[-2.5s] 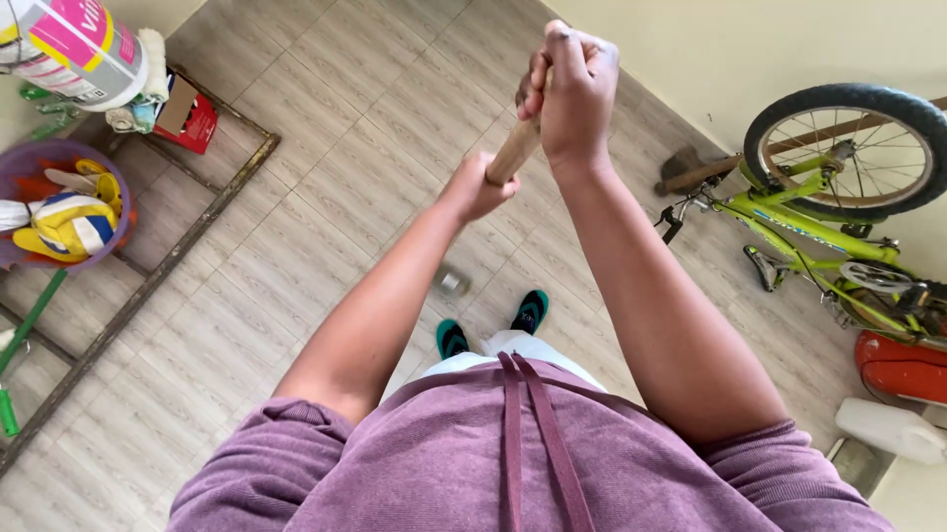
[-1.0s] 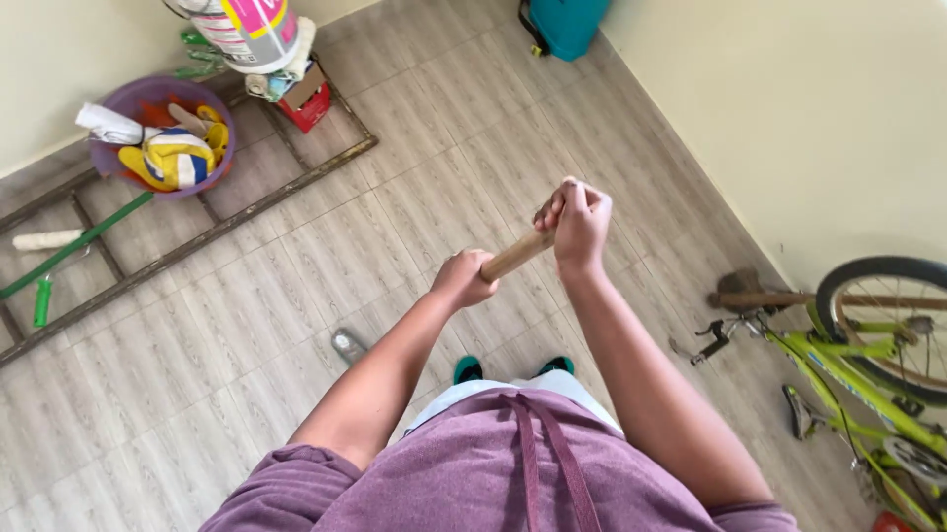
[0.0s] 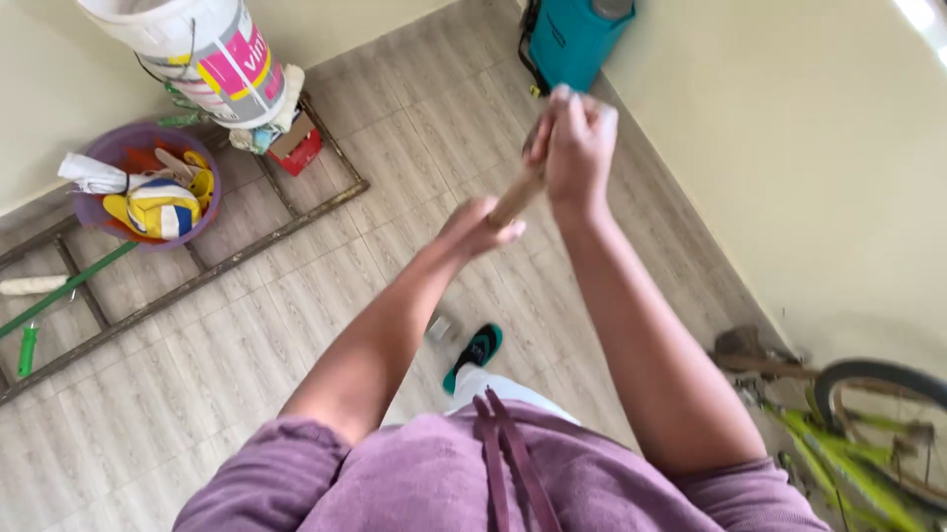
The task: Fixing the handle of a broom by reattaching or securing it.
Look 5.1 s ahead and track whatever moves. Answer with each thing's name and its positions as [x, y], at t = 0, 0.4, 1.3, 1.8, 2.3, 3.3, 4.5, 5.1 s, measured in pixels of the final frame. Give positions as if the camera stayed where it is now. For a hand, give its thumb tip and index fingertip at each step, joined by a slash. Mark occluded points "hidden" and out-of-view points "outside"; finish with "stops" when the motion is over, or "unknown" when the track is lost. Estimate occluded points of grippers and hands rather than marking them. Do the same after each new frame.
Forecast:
wooden-handled broom: [502, 214] [459, 240] [474, 212] [457, 178] [437, 174] [502, 183] [485, 191] [456, 216]
left hand: [519, 234]/[506, 232] [476, 254]/[472, 249] [492, 230]/[485, 230] [488, 196]/[496, 164] [458, 202]/[459, 204] [535, 190]/[535, 197] [491, 200]/[497, 177] [471, 225]/[479, 220]
right hand: [557, 99]/[541, 144] [533, 126]/[515, 163] [534, 110]/[519, 146] [482, 79]/[460, 115] [460, 51]/[450, 99] [527, 102]/[510, 142] [536, 96]/[524, 100] [479, 134]/[499, 140]

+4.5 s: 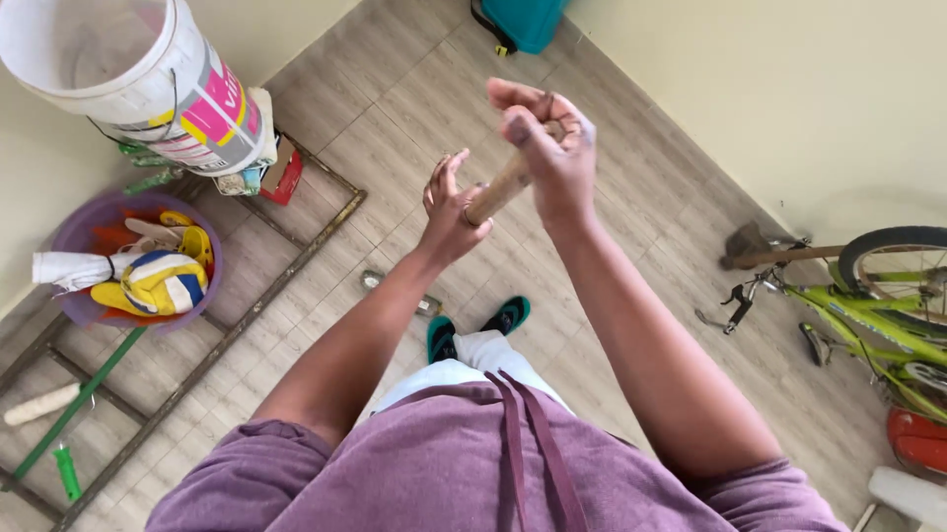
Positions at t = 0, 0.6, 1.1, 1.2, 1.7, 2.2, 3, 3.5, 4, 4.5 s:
wooden-handled broom: [479, 210] [455, 239] [488, 252] [488, 264] [471, 271] [532, 315] [526, 354] [497, 415] [535, 387] [490, 399]
left hand: [484, 212]/[486, 189] [469, 240]/[475, 232] [504, 220]/[511, 222] [503, 262]/[509, 242] [490, 297]/[490, 286] [543, 303]/[536, 274] [536, 343]/[542, 338] [503, 394]/[504, 386] [552, 369]/[546, 353] [497, 387]/[495, 376]
right hand: [516, 110]/[505, 116] [465, 161]/[487, 163] [453, 264]/[465, 263] [432, 307]/[444, 308] [440, 272]/[465, 279] [624, 244]/[612, 254] [607, 325]/[588, 341] [607, 403]/[588, 425] [593, 415]/[575, 423] [597, 376]/[575, 392]

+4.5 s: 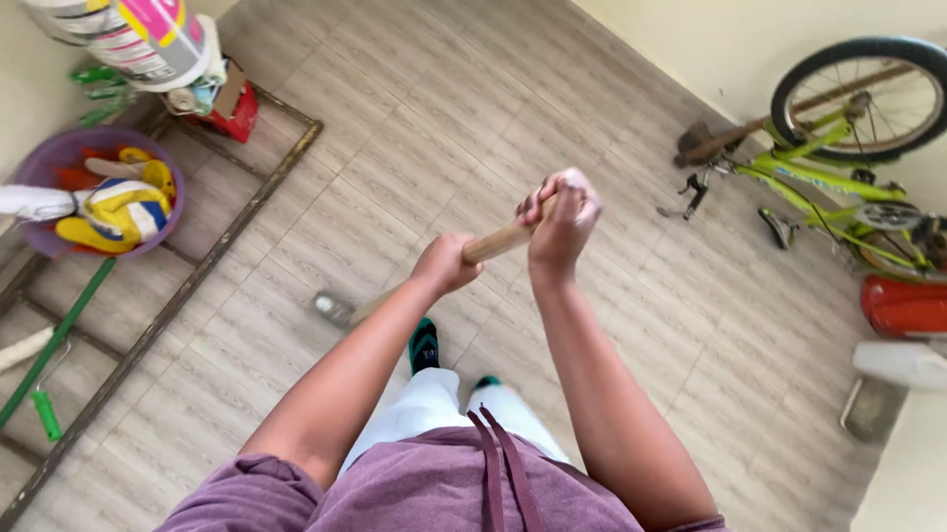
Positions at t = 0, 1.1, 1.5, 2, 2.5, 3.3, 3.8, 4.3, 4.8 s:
wooden-handled broom: [476, 251] [505, 237] [498, 274] [499, 270] [488, 284] [469, 272] [499, 283] [492, 287] [471, 272]
left hand: [483, 261]/[480, 253] [522, 249]/[507, 234] [509, 281]/[505, 275] [513, 240]/[522, 245] [504, 294]/[498, 285] [501, 260]/[503, 251] [518, 294]/[512, 284] [508, 289]/[507, 279] [500, 266]/[490, 266]
right hand: [569, 174]/[551, 197] [545, 164]/[533, 188] [579, 198]/[570, 226] [505, 267]/[495, 271] [575, 216]/[566, 238] [470, 267]/[461, 283] [588, 212]/[572, 235] [587, 218]/[574, 245] [487, 263]/[470, 279]

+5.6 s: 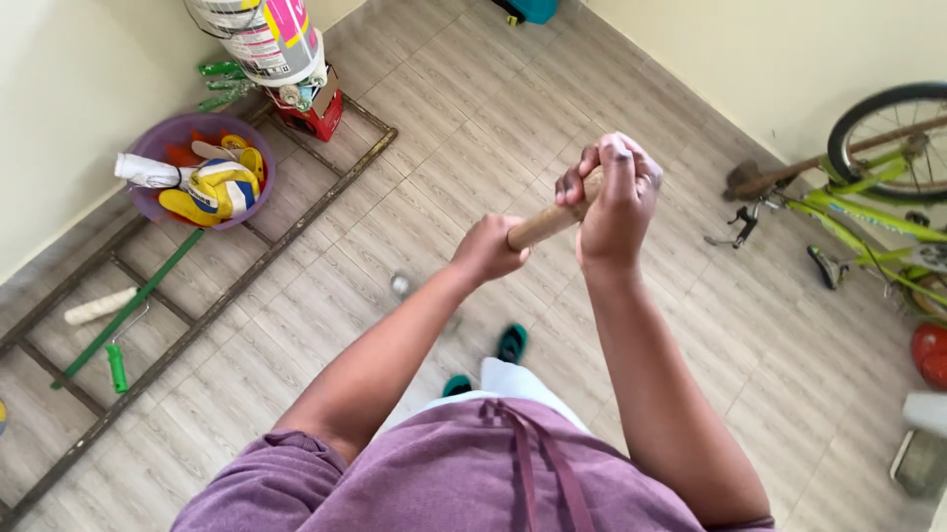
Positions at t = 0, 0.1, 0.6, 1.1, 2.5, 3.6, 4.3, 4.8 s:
wooden-handled broom: [521, 236] [520, 214] [509, 187] [461, 237] [377, 141] [374, 209] [392, 180] [384, 166]
left hand: [527, 246]/[528, 241] [528, 227]/[527, 217] [524, 206]/[522, 180] [461, 252]/[456, 206] [413, 165]/[418, 156] [403, 228]/[398, 231] [426, 177]/[425, 187] [418, 187]/[407, 183]
right hand: [610, 139]/[596, 170] [590, 138]/[574, 168] [552, 93]/[541, 123] [506, 150]/[500, 172] [397, 34]/[391, 73] [414, 101]/[407, 122] [379, 161]/[370, 187] [418, 51]/[403, 83]

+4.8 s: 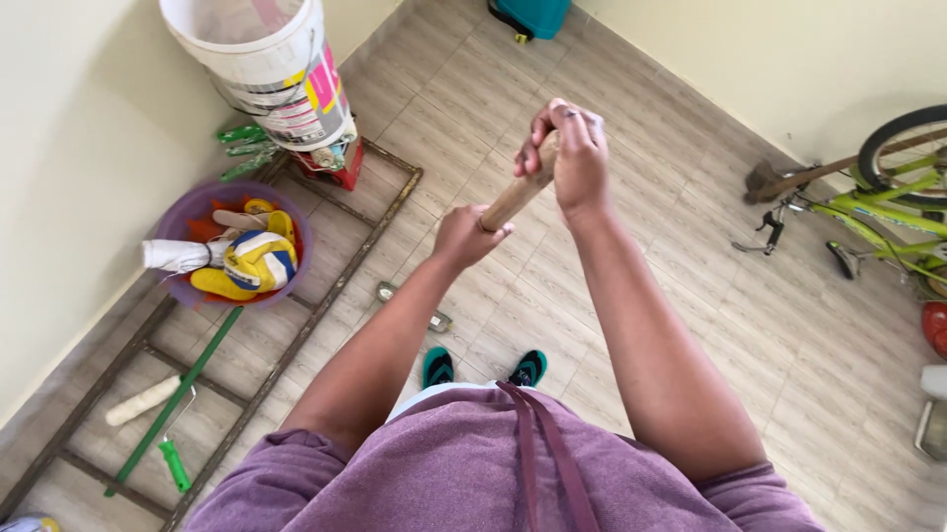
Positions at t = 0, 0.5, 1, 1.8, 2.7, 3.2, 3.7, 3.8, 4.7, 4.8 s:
wooden-handled broom: [494, 217] [505, 221] [489, 266] [495, 273] [518, 331] [521, 306] [492, 356] [508, 348] [385, 335] [381, 358]
left hand: [515, 228]/[499, 223] [528, 230]/[512, 228] [503, 268]/[492, 268] [517, 247]/[516, 247] [530, 322]/[524, 311] [538, 305]/[527, 292] [505, 351]/[502, 306] [523, 339]/[520, 283] [418, 337]/[408, 330] [408, 358]/[392, 356]
right hand: [556, 106]/[541, 141] [584, 107]/[571, 137] [556, 165]/[546, 193] [501, 263]/[497, 294] [608, 264]/[592, 308] [617, 231]/[585, 270] [583, 257]/[560, 300] [623, 254]/[593, 296] [378, 254]/[384, 280] [408, 269]/[404, 297]

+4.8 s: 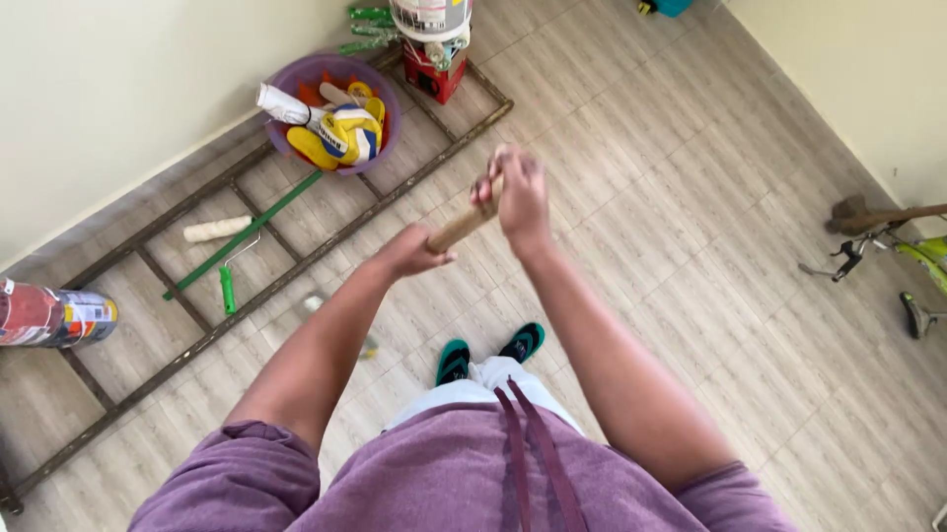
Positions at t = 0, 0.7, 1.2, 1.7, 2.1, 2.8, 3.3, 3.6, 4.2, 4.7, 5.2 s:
wooden-handled broom: [441, 239] [538, 219] [490, 258] [469, 361] [431, 466] [376, 519] [627, 429] [614, 421] [627, 456] [618, 425] [598, 451]
left hand: [455, 260]/[440, 255] [545, 236]/[540, 235] [502, 273]/[496, 269] [482, 356]/[481, 348] [454, 436]/[453, 429] [411, 460]/[415, 449] [625, 394]/[616, 377] [665, 368]/[660, 363] [622, 451]/[594, 442] [613, 404]/[611, 397] [594, 434]/[578, 415]
right hand: [505, 147]/[493, 172] [554, 160]/[538, 201] [591, 163]/[567, 194] [588, 319]/[560, 342] [531, 495]/[497, 514] outside [713, 486]/[713, 499] [605, 448]/[635, 460] [725, 431]/[728, 453] [683, 449]/[660, 470] [680, 446]/[651, 479]

